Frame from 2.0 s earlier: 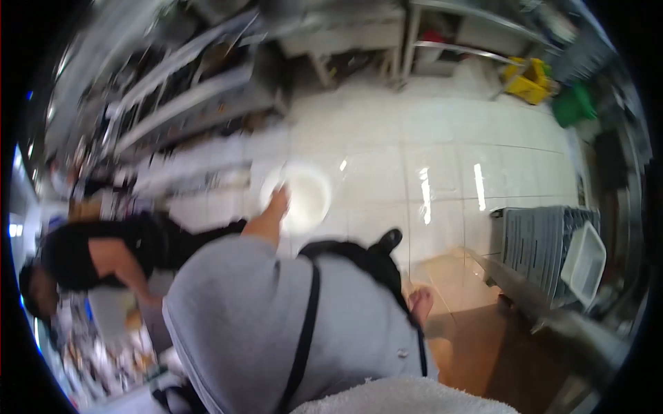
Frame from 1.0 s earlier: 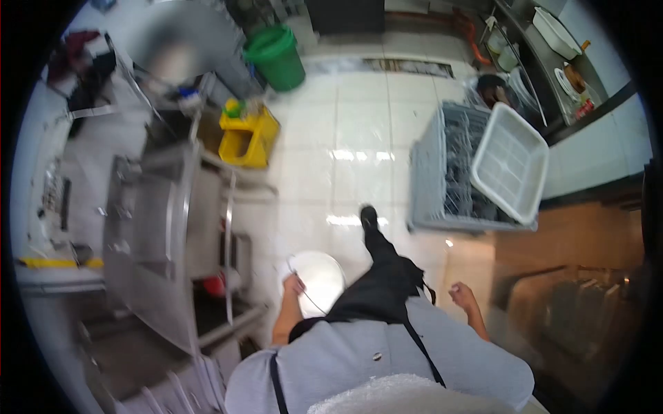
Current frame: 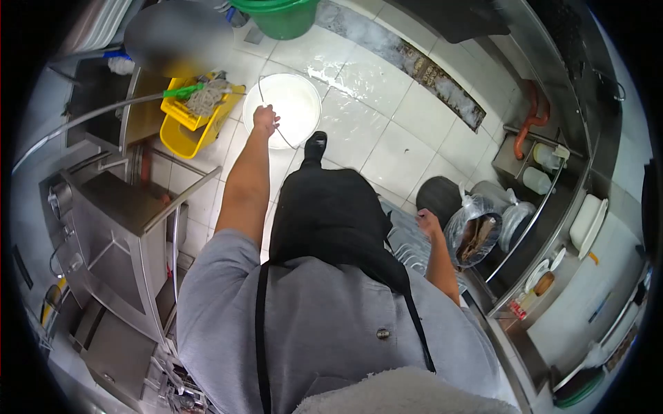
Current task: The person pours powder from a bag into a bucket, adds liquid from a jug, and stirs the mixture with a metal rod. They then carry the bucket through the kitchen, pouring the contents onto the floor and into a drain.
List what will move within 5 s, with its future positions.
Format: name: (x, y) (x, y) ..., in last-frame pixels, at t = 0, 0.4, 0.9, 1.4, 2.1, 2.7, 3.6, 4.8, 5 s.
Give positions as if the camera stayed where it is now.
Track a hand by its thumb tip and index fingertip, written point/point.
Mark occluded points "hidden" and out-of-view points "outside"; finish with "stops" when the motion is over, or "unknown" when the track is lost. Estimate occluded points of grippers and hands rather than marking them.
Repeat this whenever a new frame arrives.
white plastic bucket: (284, 111) (308, 61) stops
clear plastic bag of white powder: hidden hidden hidden hidden (338, 2) (319, 41) (327, 33) hidden hidden
left hand: (272, 102)/(269, 103) (289, 65)/(289, 66) unknown
right hand: (417, 217)/(419, 212) (448, 136)/(447, 135) (462, 38)/(459, 35) outside outside (329, 30)/(322, 24) (347, 34)/(339, 22) (502, 154)/(502, 152) (510, 161)/(510, 160)

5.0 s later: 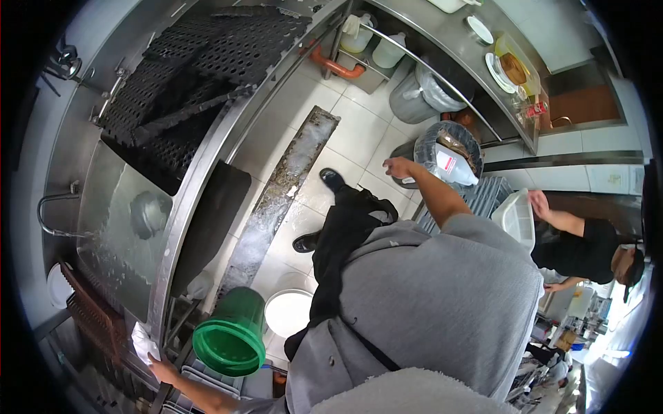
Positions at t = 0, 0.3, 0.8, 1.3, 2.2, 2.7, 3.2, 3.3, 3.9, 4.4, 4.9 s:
translucent plastic jug: (388, 51) (388, 51) (387, 50) (361, 95) (294, 300) (304, 299) (304, 299) (302, 302) (291, 304) (330, 145) (387, 49)
left hand: (161, 355)/(153, 352) (254, 336)/(243, 345) (354, 323)/(335, 336) (401, 293)/(395, 301) (454, 256)/(452, 253) (453, 262)/(452, 258) (451, 263)/(450, 260) (452, 264)/(451, 261) (445, 286)/(445, 283) (394, 287)/(394, 287) (364, 278)/(366, 281)
right hand: (387, 172)/(385, 164) (386, 107)/(385, 106) (389, 58)/(393, 52) (356, 96)/(354, 91) (293, 312)/(287, 306) (291, 310)/(287, 305) (289, 308)/(287, 304) (289, 309)/(287, 305) (286, 302)/(284, 293) (334, 149)/(328, 140) (390, 47)/(392, 49)

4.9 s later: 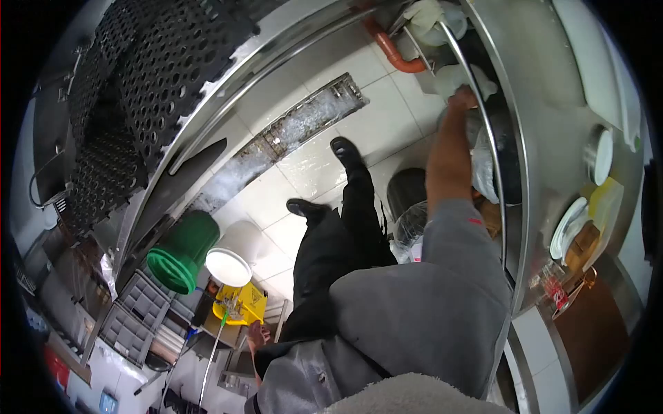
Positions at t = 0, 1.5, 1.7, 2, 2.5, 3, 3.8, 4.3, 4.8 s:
steel saucepan with handle: hidden (113, 186) (109, 188) (83, 184) (49, 184) (88, 185) (105, 316) (166, 314) (166, 321)
left hand: (256, 315)/(259, 316) (106, 253)/(109, 251) (109, 242)/(110, 237) (110, 238)/(109, 233) (126, 295)/(121, 295) (263, 310)/(268, 309) (316, 291)/(319, 282) (351, 285)/(354, 275) (349, 271)/(354, 258)
right hand: (470, 77)/(473, 78) (123, 188)/(129, 191) (121, 193)/(124, 190) (102, 191)/(98, 184) (68, 180)/(63, 178) (98, 179)/(99, 176) (100, 314)/(101, 310) (168, 309)/(168, 308) (174, 309)/(168, 310)

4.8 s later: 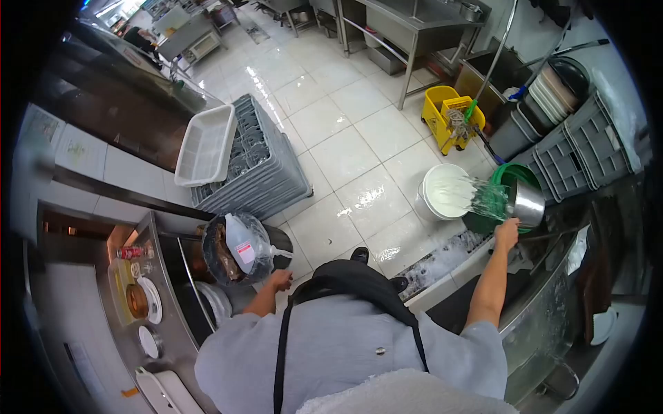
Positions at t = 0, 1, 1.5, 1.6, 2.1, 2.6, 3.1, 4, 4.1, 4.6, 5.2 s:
steel saucepan with handle: (525, 204) (538, 336) (566, 298) (567, 292) (507, 218) (586, 240) (524, 361) (565, 283) (554, 241) (531, 213) (539, 373)
left hand: (292, 269)/(291, 276) (328, 247)/(323, 254) (303, 246)/(301, 254) (302, 247)/(300, 254) (277, 285)/(278, 287) (291, 259)/(289, 264) (320, 252)/(318, 257) (309, 243)/(308, 248) (304, 253)/(302, 259) (296, 279)/(294, 282) (333, 261)/(328, 263)
right hand: (504, 220)/(515, 218) (525, 336)/(522, 337) (558, 320)/(555, 312) (560, 316)/(557, 307) (499, 227)/(498, 230) (554, 261)/(570, 261) (507, 349)/(507, 351) (557, 317)/(555, 303) (547, 275)/(540, 268) (507, 233)/(519, 229) (522, 363)/(526, 369)

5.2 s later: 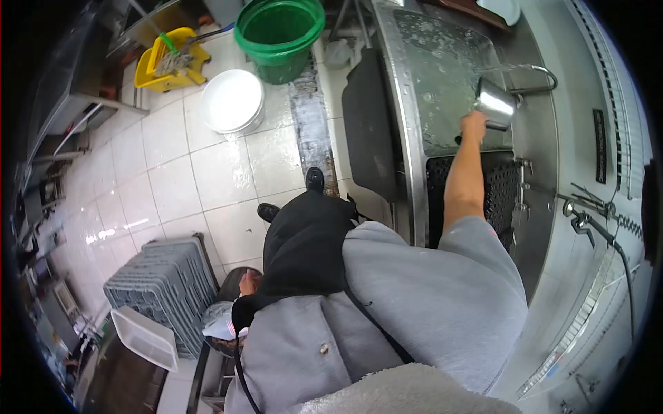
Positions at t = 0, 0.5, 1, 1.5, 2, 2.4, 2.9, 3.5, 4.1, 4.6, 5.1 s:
steel saucepan with handle: (495, 103) (459, 87) (364, 44) (265, 61) (481, 53) (452, 99) (461, 64) (274, 68) outside (466, 106) (457, 71)
left hand: (251, 268)/(253, 271) (231, 263)/(237, 266) (228, 279)/(234, 280) (256, 310)/(263, 308) (241, 265)/(247, 264) (246, 263)/(252, 266) (230, 261)/(235, 263) (240, 299)/(247, 297) (252, 273)/(258, 272) (263, 269)/(258, 268) (235, 263)/(242, 264)
right hand: (468, 114)/(480, 113) (452, 108)/(451, 109) (394, 77)/(383, 78) (269, 98)/(276, 78) (467, 83)/(478, 75) (441, 115)/(441, 117) (468, 104)/(466, 99) (285, 83)/(286, 84) (397, 36)/(418, 7) (447, 116)/(448, 120) (461, 105)/(453, 98)

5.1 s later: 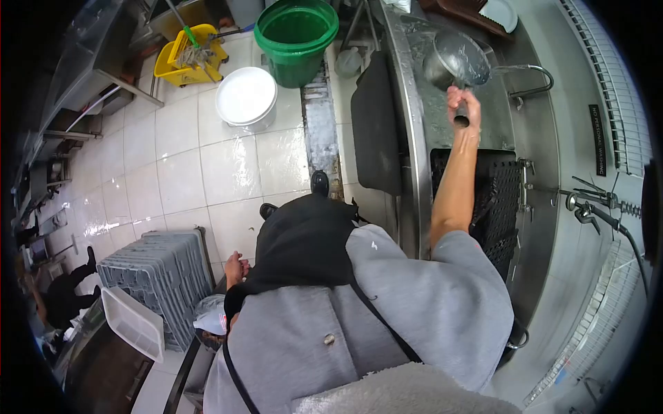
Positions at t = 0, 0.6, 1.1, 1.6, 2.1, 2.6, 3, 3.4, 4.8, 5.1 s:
steel saucepan with handle: (456, 60) (292, 51) outside (485, 105) (450, 92) (391, 11) (300, 34) outside hidden hidden
left hand: (235, 248)/(241, 250) (229, 283)/(239, 283) (240, 274)/(248, 275) (238, 256)/(246, 257) (231, 251)/(238, 254) (234, 261)/(242, 263) (230, 271)/(239, 271) (223, 228)/(233, 227) (234, 115)/(227, 113) (161, 173)/(160, 177)
right hand: (461, 90)/(453, 84) (304, 62)/(305, 63) (311, 54)/(325, 23) (459, 115)/(463, 113) (449, 108)/(448, 109) (435, 48)/(412, 37) (310, 55)/(312, 54) (332, 19)/outside (232, 82)/(239, 82) (239, 73)/(238, 75)

